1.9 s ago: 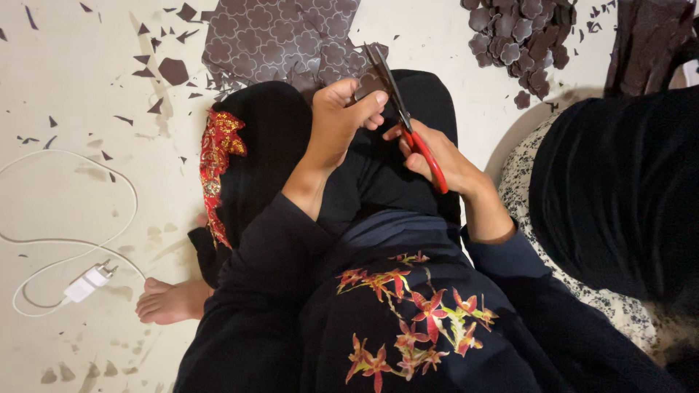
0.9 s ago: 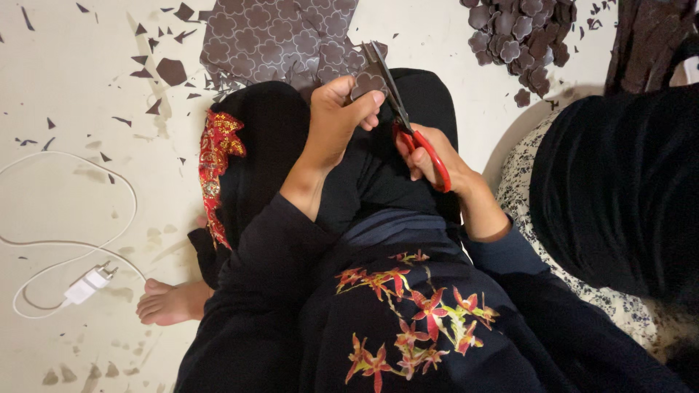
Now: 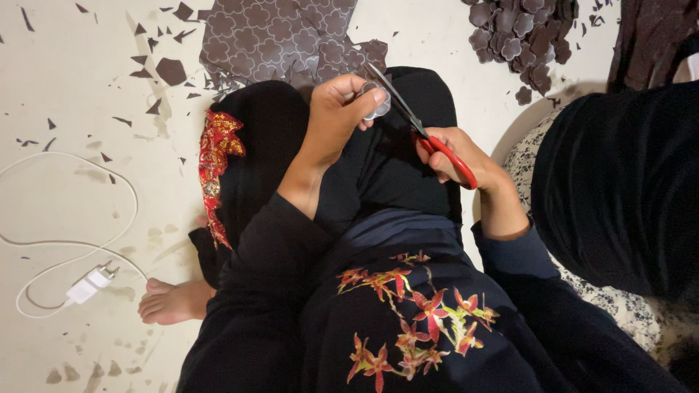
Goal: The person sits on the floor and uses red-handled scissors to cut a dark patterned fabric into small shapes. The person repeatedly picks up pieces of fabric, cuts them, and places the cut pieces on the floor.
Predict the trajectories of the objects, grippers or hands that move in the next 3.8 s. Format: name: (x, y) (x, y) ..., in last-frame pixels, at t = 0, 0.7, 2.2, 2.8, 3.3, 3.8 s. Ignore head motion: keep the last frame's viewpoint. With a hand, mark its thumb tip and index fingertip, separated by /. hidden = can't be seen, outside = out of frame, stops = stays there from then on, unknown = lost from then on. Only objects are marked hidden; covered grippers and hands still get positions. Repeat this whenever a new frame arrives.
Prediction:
red-handled scissors: (423, 132) (427, 129) (406, 129) (417, 127) (429, 105) (431, 99)
small dark fabric flower piece: (376, 98) (375, 96) (374, 92) (377, 95) (346, 63) hidden
left hand: (380, 93)/(377, 98) (381, 95)/(378, 97) (379, 93)/(377, 97) (381, 94)/(377, 98) (334, 67)/(338, 58) outside
right hand: (433, 160)/(433, 162) (437, 160)/(442, 161) (420, 156)/(406, 162) (430, 142)/(424, 163) (455, 99)/(415, 140) (460, 95)/(416, 135)

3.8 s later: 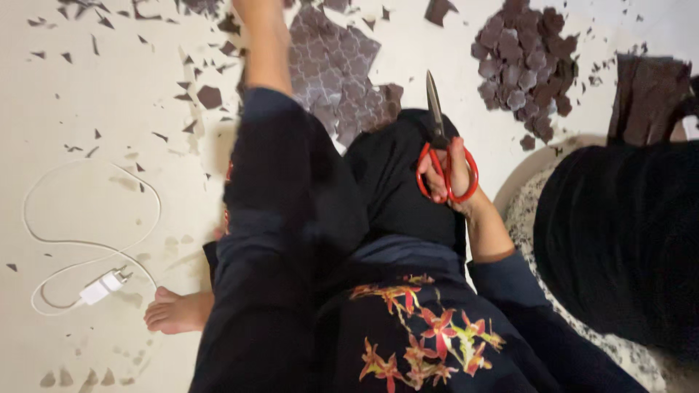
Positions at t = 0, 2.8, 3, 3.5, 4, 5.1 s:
red-handled scissors: (440, 140) hidden (374, 11) (373, 26) (370, 28) (352, 39)
small dark fabric piece with flower outline: (210, 97) (210, 97) hidden hidden hidden (313, 58)

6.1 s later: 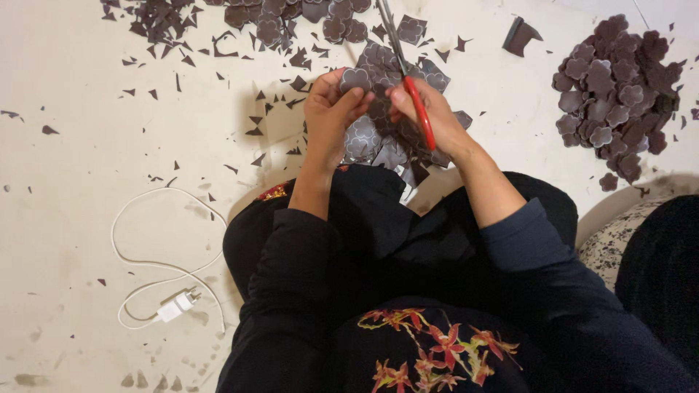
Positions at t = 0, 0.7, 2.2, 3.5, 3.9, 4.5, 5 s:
red-handled scissors: (406, 79) (388, 105) (392, 107) (399, 88) (399, 96) (397, 105) (398, 106)
left hand: (357, 89)/(351, 72) (348, 82)/(341, 74) (349, 83)/(343, 74) (351, 92)/(353, 82) (357, 89)/(361, 91) stops
right hand: (397, 90)/(393, 97) (382, 118)/(376, 127) (395, 114)/(378, 137) (388, 102)/(391, 109) (391, 107)/(388, 116) (392, 114)/(385, 126) (397, 114)/(385, 135)

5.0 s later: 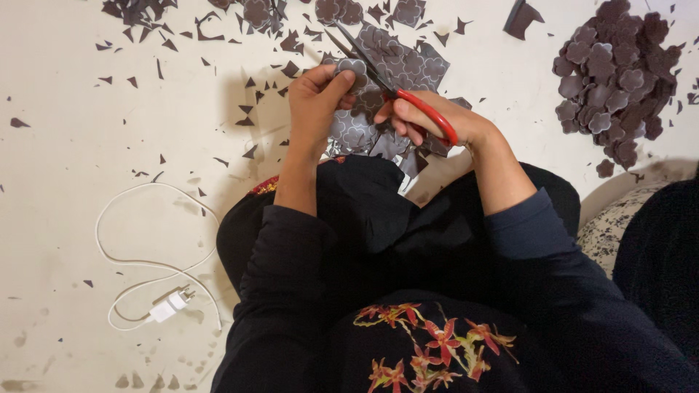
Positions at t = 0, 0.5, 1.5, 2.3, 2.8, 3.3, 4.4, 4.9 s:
red-handled scissors: (394, 93) (401, 76) (436, 47) (450, 32) (410, 89) (405, 129) (399, 124) (399, 123)
dark flower-patterned fabric sheet: (371, 93) (371, 93) (371, 82) (355, 60) (312, 34) (290, 27) (316, 34) (316, 34)
left hand: (348, 74)/(353, 73) (346, 81)/(351, 86) (333, 85)/(331, 68) (327, 74)/(327, 64) (314, 62)/(291, 31) (309, 55)/(280, 27) (337, 62)/(307, 32) (336, 63)/(307, 32)
right hand: (394, 101)/(381, 123) (398, 87)/(395, 115) (416, 58)/(434, 82) (443, 32)/(421, 44) (405, 103)/(395, 116) (400, 143)/(400, 154) (406, 137)/(408, 160) (410, 134)/(414, 162)

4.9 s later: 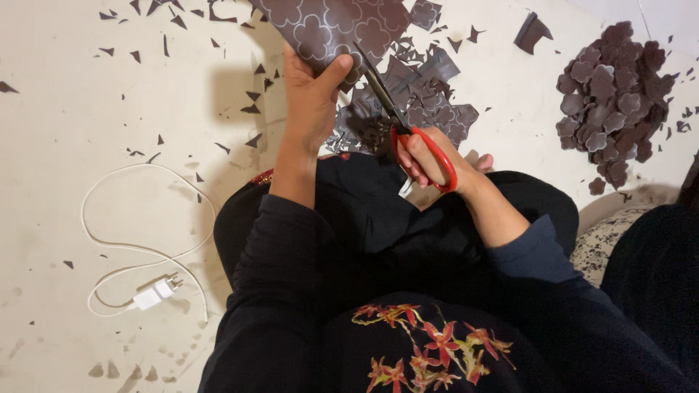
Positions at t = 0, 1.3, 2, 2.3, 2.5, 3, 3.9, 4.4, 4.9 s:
red-handled scissors: (404, 126) (405, 121) (404, 120) (407, 119) (425, 118) (454, 112) (404, 120) stops
dark flower-patterned fabric sheet: (333, 27) (346, 34) (345, 33) (343, 32) (330, 29) (343, 29) (344, 31) stops
left hand: (347, 60)/(320, 26) (358, 67)/(333, 28) (356, 65)/(326, 20) (354, 62)/(313, 16) (341, 57)/(283, 18) (347, 59)/(310, 21) (330, 48)/(328, 23) (332, 48)/(331, 36) (329, 57)/(332, 54)
right hand: (416, 138)/(415, 166) (410, 127)/(405, 160) (408, 129)/(415, 160) (407, 127)/(410, 158) (426, 143)/(417, 144) (469, 135)/(452, 139) (424, 115)/(400, 162) (424, 109)/(397, 165) (421, 114)/(400, 158)

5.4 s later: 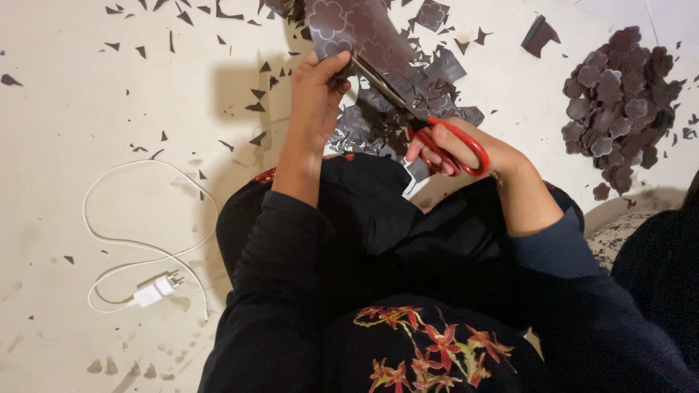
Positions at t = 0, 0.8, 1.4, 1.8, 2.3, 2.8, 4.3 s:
red-handled scissors: (421, 121) (422, 118) (410, 114) (409, 112) (407, 111) (411, 111) (471, 111)
dark flower-patterned fabric sheet: (355, 33) (327, 30) (336, 44) (338, 46) (341, 49) (336, 47) (347, 36)
left hand: (341, 56)/(338, 54) (357, 54)/(338, 36) (372, 68)/(364, 54) (376, 68)/(368, 51) (377, 67)/(371, 56) (375, 65)/(367, 56) (356, 79)/(357, 69)
right hand: (439, 125)/(415, 161) (417, 142)/(408, 137) (407, 135)/(395, 127) (418, 127)/(393, 138) (423, 130)/(396, 140) (424, 134)/(410, 143) (519, 134)/(458, 157)

